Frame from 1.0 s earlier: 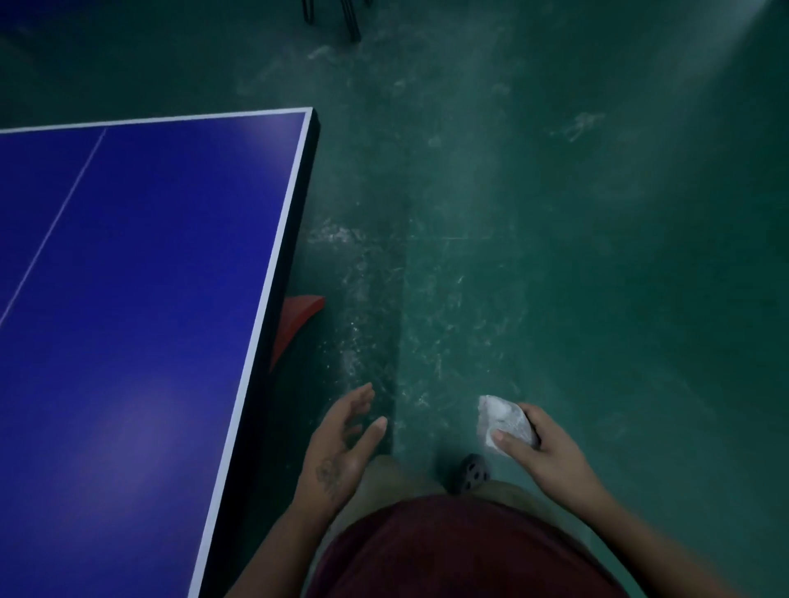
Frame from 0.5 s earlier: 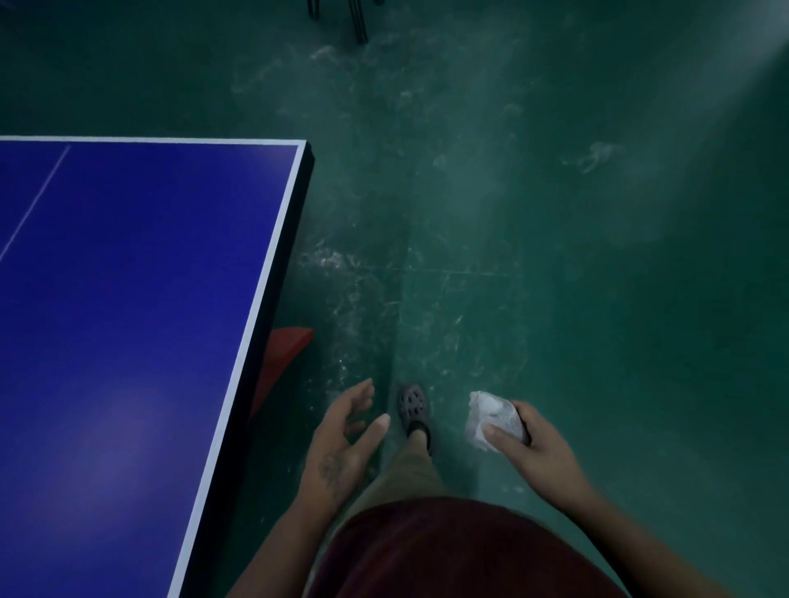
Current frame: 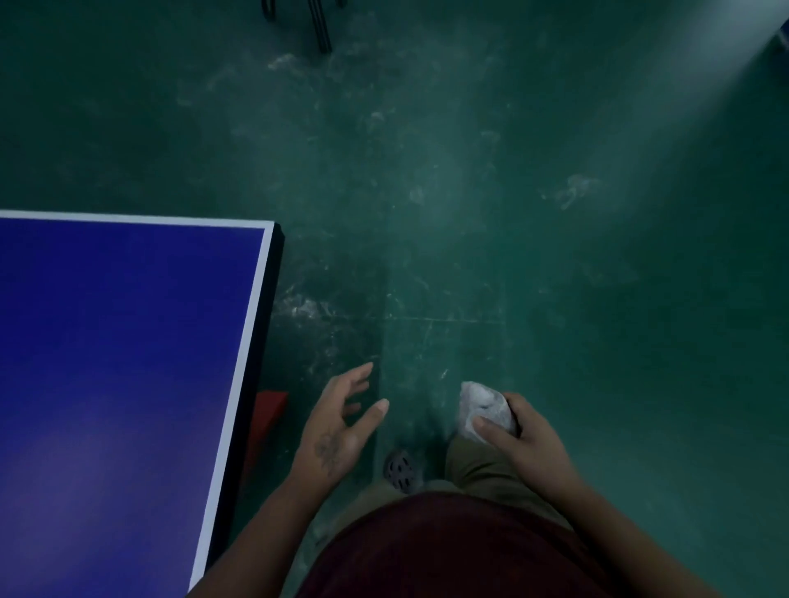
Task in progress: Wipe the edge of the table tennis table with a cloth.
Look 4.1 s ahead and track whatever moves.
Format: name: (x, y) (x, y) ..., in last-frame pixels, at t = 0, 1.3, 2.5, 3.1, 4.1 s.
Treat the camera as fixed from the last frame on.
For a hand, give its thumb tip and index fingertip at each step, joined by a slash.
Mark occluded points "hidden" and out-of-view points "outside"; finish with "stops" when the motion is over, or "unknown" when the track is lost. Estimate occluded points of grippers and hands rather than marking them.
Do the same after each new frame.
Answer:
crumpled white cloth: (485, 411) (382, 26) outside outside outside
left hand: (383, 403)/(372, 366) (315, 29)/(307, 24) outside outside outside
right hand: (475, 422)/(481, 406) (378, 33)/(381, 29) outside outside outside

